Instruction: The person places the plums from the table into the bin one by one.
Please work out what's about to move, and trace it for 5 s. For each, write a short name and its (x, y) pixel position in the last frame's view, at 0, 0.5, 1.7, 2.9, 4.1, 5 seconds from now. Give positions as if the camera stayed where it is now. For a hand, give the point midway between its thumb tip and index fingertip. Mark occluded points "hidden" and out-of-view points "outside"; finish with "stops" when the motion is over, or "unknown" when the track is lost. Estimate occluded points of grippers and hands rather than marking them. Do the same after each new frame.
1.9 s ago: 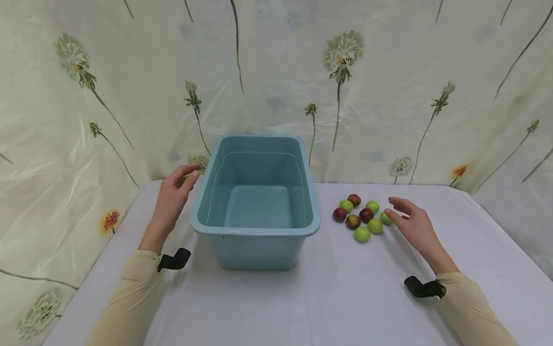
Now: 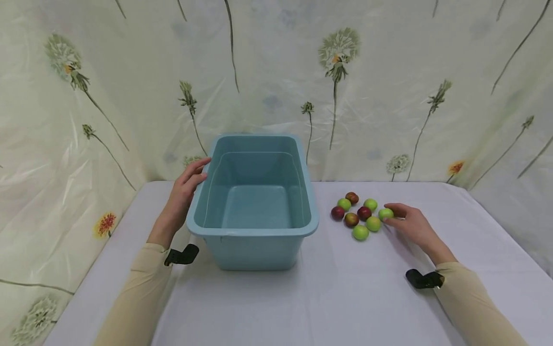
green plum: (385, 214) (386, 213) (366, 198) (332, 177) (288, 160) (260, 169)
right hand: (390, 211) (391, 208) (371, 194) (339, 174) (299, 158) (271, 171)

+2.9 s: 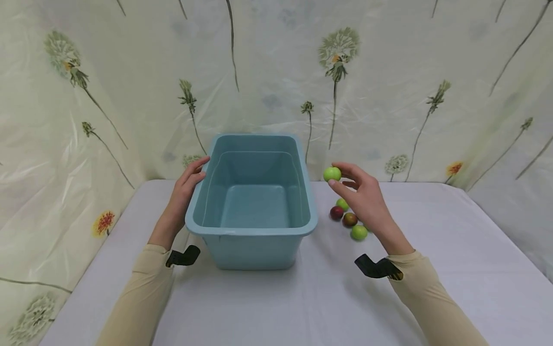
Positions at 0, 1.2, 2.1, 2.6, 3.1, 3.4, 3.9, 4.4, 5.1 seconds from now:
green plum: (333, 175) (289, 156) (261, 165) (259, 170) (260, 211) stops
right hand: (339, 173) (299, 156) (271, 169) (269, 173) (270, 171) (271, 171) (279, 169) (306, 164) (356, 172)

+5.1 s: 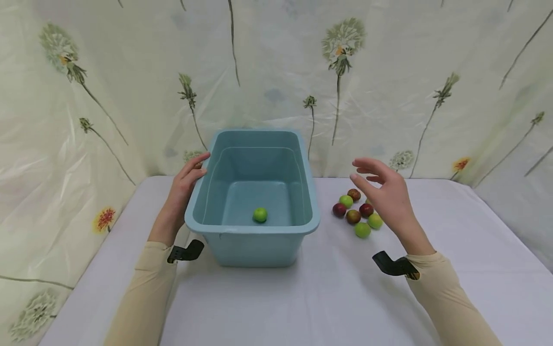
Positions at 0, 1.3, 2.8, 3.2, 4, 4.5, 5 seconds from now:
green plum: (375, 221) (375, 221) (368, 208) (360, 202) (339, 178) (326, 165) (303, 154)
right hand: (360, 169) (388, 215) (375, 206) (366, 200) (346, 176) (333, 164) (313, 153)

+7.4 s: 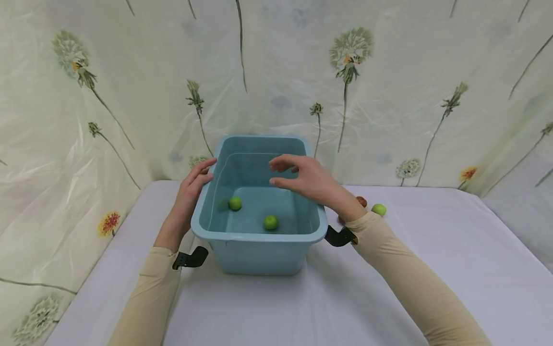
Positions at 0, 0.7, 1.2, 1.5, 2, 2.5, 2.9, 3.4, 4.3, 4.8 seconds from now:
green plum: (368, 238) (368, 238) (368, 238) (368, 238) (368, 238) (368, 238) (368, 238) (368, 239) (363, 226) (350, 207)
right hand: (281, 174) (311, 169) (336, 176) (350, 184) (365, 202) (376, 226) (377, 234) (376, 236) (371, 223) (359, 206)

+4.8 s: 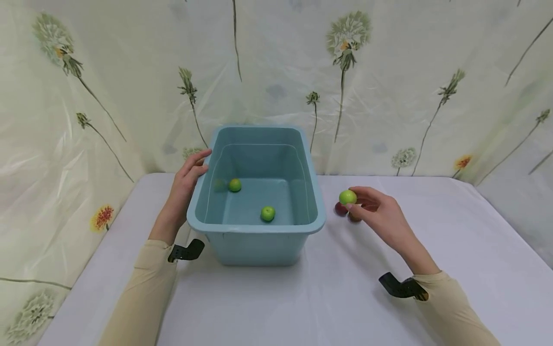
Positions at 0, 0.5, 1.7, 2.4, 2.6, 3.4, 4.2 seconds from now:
green plum: (347, 198) (337, 178) (299, 149) (269, 161) (264, 169) (256, 197) (256, 197)
right hand: (356, 197) (344, 177) (310, 151) (279, 163) (275, 170) (276, 167) (325, 155)

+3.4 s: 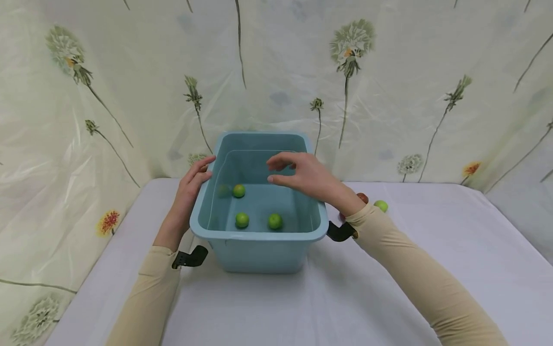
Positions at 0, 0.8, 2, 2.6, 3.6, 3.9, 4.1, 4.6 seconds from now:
green plum: (380, 207) (380, 207) (380, 207) (380, 207) (383, 204) (380, 200) (375, 196) (359, 187)
right hand: (279, 173) (328, 161) (386, 184) (387, 197) (387, 200) (383, 195) (380, 192) (364, 183)

